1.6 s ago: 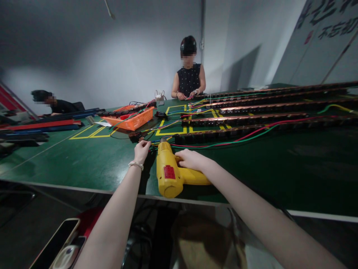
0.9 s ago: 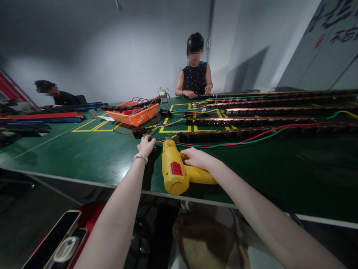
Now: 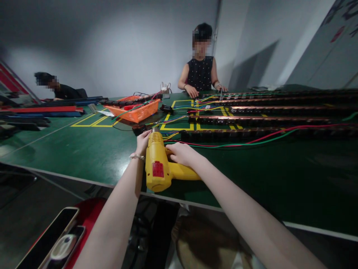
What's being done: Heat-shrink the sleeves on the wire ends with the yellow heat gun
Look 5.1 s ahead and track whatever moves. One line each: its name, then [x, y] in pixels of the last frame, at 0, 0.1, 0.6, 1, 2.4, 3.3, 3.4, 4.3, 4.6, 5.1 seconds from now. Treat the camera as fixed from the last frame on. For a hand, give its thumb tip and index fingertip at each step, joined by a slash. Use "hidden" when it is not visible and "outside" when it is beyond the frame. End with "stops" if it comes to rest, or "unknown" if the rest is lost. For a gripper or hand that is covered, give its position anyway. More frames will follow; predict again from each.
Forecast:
yellow heat gun: [164, 166] [161, 165] [169, 165] [181, 164] [163, 163] [180, 163] [180, 163] [180, 163] [177, 165] [161, 164]
right hand: [171, 155]/[168, 154] [168, 155]/[165, 154] [175, 155]/[171, 154] [187, 156]/[181, 153] [168, 153]/[171, 154] [167, 233]/[154, 246] unknown

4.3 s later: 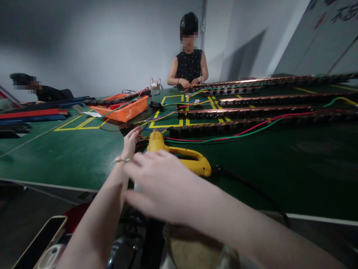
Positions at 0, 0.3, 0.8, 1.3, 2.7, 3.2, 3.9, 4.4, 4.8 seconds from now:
yellow heat gun: [169, 152] [165, 162] [148, 163] [160, 163] [149, 164] [161, 162] [168, 161] [150, 164] [144, 165]
left hand: [138, 131]/[140, 127] [138, 130]/[140, 127] [134, 127]/[141, 128] [134, 129]/[140, 128] stops
right hand: [127, 188]/[131, 175] [168, 147]/[170, 148] [153, 149]/[155, 153] [164, 150]/[164, 152] [155, 150]/[160, 153] [168, 148]/[173, 152] [174, 148]/[178, 153] [156, 151]/[162, 155] [150, 151]/[157, 155]

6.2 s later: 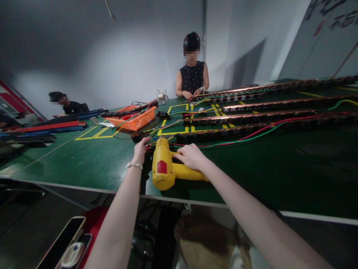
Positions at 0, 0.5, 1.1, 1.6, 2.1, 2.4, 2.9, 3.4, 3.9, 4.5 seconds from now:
yellow heat gun: [169, 167] [160, 168] [175, 168] [172, 167] [156, 168] [159, 168] [177, 167] [172, 167] [157, 167] [178, 172]
right hand: [174, 154]/[180, 159] [164, 155]/[171, 159] [179, 155]/[184, 160] [177, 155]/[181, 159] [161, 156]/[166, 159] [165, 156]/[170, 160] [182, 154]/[187, 159] [177, 155]/[180, 159] [163, 156]/[167, 159] [183, 158]/[187, 164]

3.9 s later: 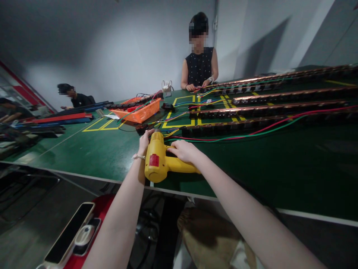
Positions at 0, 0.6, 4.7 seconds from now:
yellow heat gun: [162, 160] [184, 165] [208, 179]
copper and black strip with short colored wires: [259, 110] [259, 110] [306, 129]
left hand: [148, 128]/[154, 129] [156, 133]/[156, 130] [185, 131]/[179, 134]
right hand: [168, 149]/[172, 152] [188, 152]/[193, 158] [255, 131]/[254, 129]

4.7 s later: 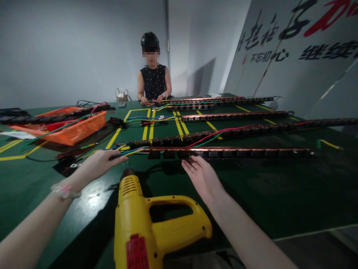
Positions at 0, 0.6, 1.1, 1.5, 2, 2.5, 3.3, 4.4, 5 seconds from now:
yellow heat gun: [148, 228] [146, 224] [148, 225] [156, 224] [161, 220] [174, 205] [161, 186] [127, 188] [128, 193]
copper and black strip with short colored wires: [227, 153] [222, 154] [218, 154] [222, 154] [221, 152] [214, 139] [205, 141] [191, 142] [189, 143]
left hand: [127, 159]/[121, 162] [124, 165]/[123, 162] [150, 151]/[151, 148] [166, 160]/[160, 151] [167, 156]/[156, 148] [165, 147]/[155, 140] [108, 158]/[104, 163] [103, 154]/[102, 166] [103, 155]/[101, 164]
right hand: [193, 157]/[193, 155] [148, 264]/[143, 217] [159, 246]/[139, 205] [171, 245]/[151, 202] [188, 231]/[158, 199] [177, 243]/[168, 183] [161, 226]/[151, 166] [124, 226]/[111, 170] [132, 227]/[111, 174]

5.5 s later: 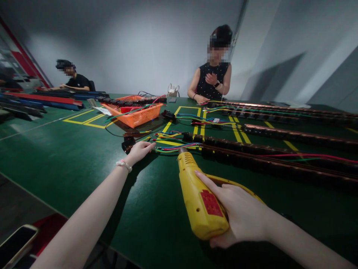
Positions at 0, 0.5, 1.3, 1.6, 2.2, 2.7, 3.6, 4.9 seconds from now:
yellow heat gun: [204, 197] [214, 192] [156, 192] [150, 192] [178, 194] [207, 192] [182, 192] [163, 199]
copper and black strip with short colored wires: [270, 166] [264, 162] [262, 162] [261, 163] [264, 163] [263, 164] [257, 164] [262, 165]
right hand: [214, 247]/[198, 171] [219, 231]/[211, 168] [146, 238]/[156, 167] [137, 236]/[150, 165] [175, 245]/[174, 169] [209, 234]/[204, 167] [179, 232]/[184, 167] [180, 184]/[180, 185]

